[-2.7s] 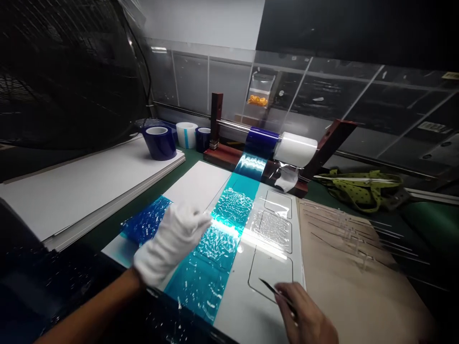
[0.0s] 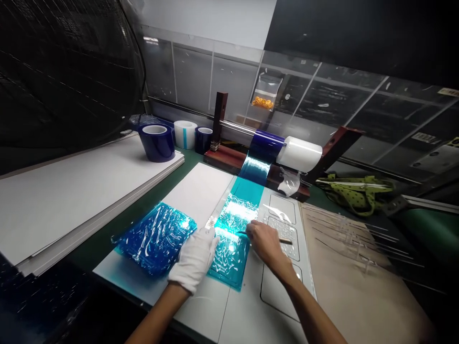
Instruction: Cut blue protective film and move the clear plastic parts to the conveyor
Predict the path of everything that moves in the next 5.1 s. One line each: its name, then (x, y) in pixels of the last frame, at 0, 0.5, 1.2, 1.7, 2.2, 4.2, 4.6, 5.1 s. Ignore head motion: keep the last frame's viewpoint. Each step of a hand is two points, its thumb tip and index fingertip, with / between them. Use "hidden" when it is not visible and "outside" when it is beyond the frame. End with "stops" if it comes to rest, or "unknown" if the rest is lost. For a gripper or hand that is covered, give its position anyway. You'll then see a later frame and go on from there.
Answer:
craft knife: (265, 239) (277, 276) (274, 327) (292, 304) (319, 293) outside stops
blue film-covered plate: (229, 256) (229, 256) (221, 283) (158, 235) stops
left hand: (219, 236)/(216, 232) (236, 296)/(222, 240) (206, 299)/(183, 252) (140, 218)/(138, 214) (207, 226)/(196, 198) outside unknown
right hand: (252, 230)/(250, 238) (262, 260)/(258, 265) (244, 323)/(244, 315) (287, 312)/(283, 298) (321, 293)/(317, 295) (443, 295)/(432, 308) unknown

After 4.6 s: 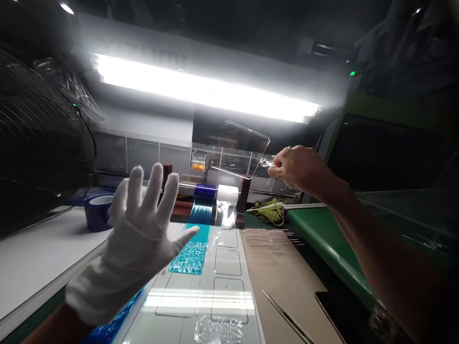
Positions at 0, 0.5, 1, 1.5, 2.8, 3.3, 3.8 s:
craft knife: (287, 317) (287, 317) (287, 317) (287, 317) (287, 317) (276, 294) outside
clear plastic plate: (240, 151) (232, 149) (176, 148) (173, 181) hidden outside outside
clear plastic plate: hidden hidden (269, 142) (248, 177) (275, 273) (278, 277) (278, 277)
clear plastic sprue: (269, 164) (267, 151) (221, 153) (211, 180) (258, 265) (261, 262) (261, 262)
left hand: (197, 224)/(178, 176) (239, 166)/(223, 90) (204, 180)/(174, 110) (180, 205)/(162, 146) unknown
right hand: (270, 171)/(280, 177) (274, 158)/(288, 165) (317, 165)/(355, 84) (262, 198)/(270, 132) (280, 292)/(283, 257) (272, 297)/(270, 305) outside

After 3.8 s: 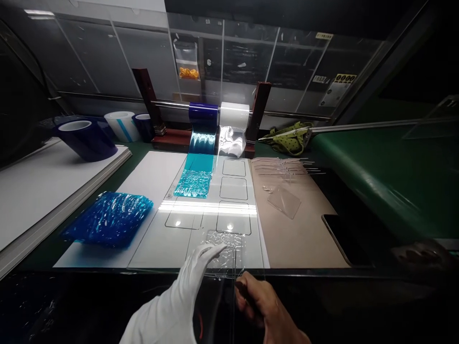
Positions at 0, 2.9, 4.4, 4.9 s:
craft knife: (242, 290) (293, 224) stops
clear plastic plate: (217, 301) outside (219, 213) (228, 215)
left hand: (219, 274)/(226, 248) outside/(120, 322) unknown
right hand: outside/(242, 312) (238, 330)/(229, 309) (232, 221)/(224, 189) (277, 188)/(280, 191)

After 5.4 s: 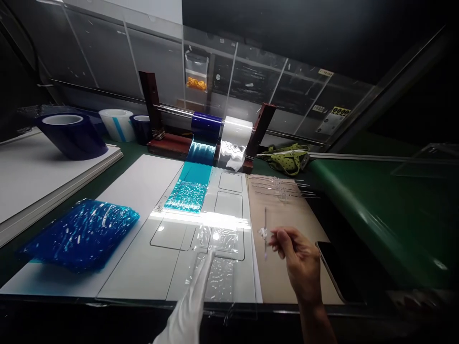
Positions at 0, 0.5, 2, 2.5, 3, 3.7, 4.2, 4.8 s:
craft knife: (288, 251) (288, 251) (288, 251) (288, 251) (285, 246) outside outside (290, 254)
clear plastic plate: (266, 234) (226, 305) hidden hidden (198, 302) outside outside outside
clear plastic sprue: (264, 233) (247, 291) hidden hidden hidden hidden hidden hidden
left hand: (187, 273)/(202, 255) (222, 341)/(223, 264) unknown
right hand: (278, 231)/(270, 234) (264, 301)/(251, 286) outside (445, 337)/(422, 332) (283, 247)/(279, 250) outside outside (275, 252)/(276, 247)

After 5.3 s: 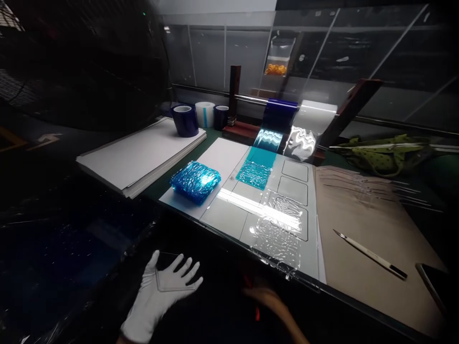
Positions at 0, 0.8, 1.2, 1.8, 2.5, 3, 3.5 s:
clear plastic plate: (172, 272) (177, 272) (179, 271) (168, 280) (248, 235) (280, 207) (291, 185)
red air blow gun: (251, 290) (249, 279) (255, 282) (246, 287) hidden hidden hidden
left hand: (165, 252)/(182, 253) (171, 251)/(178, 258) (174, 250)/(179, 258) (148, 259)/(192, 247) (242, 230)/(230, 208) (286, 202)/(260, 178) (260, 211)/(229, 183)
right hand: (248, 287)/(248, 292) (268, 297)/(254, 283) (272, 304)/(258, 288) (249, 308)/(252, 292) (239, 286)/(274, 237) (269, 235)/(294, 200) (303, 193)/(312, 163)

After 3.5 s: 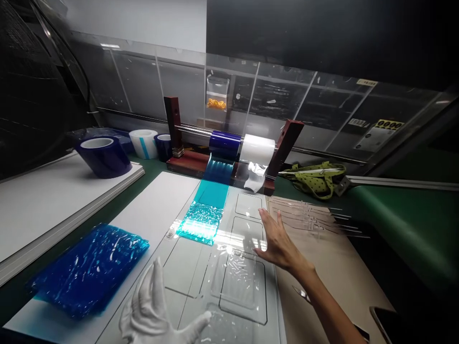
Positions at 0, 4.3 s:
craft knife: (304, 295) (259, 318)
clear plastic plate: (242, 239) (238, 250)
left hand: (201, 300)/(150, 263) outside/(201, 329)
right hand: (257, 244)/(259, 209) (250, 302)/(252, 314)

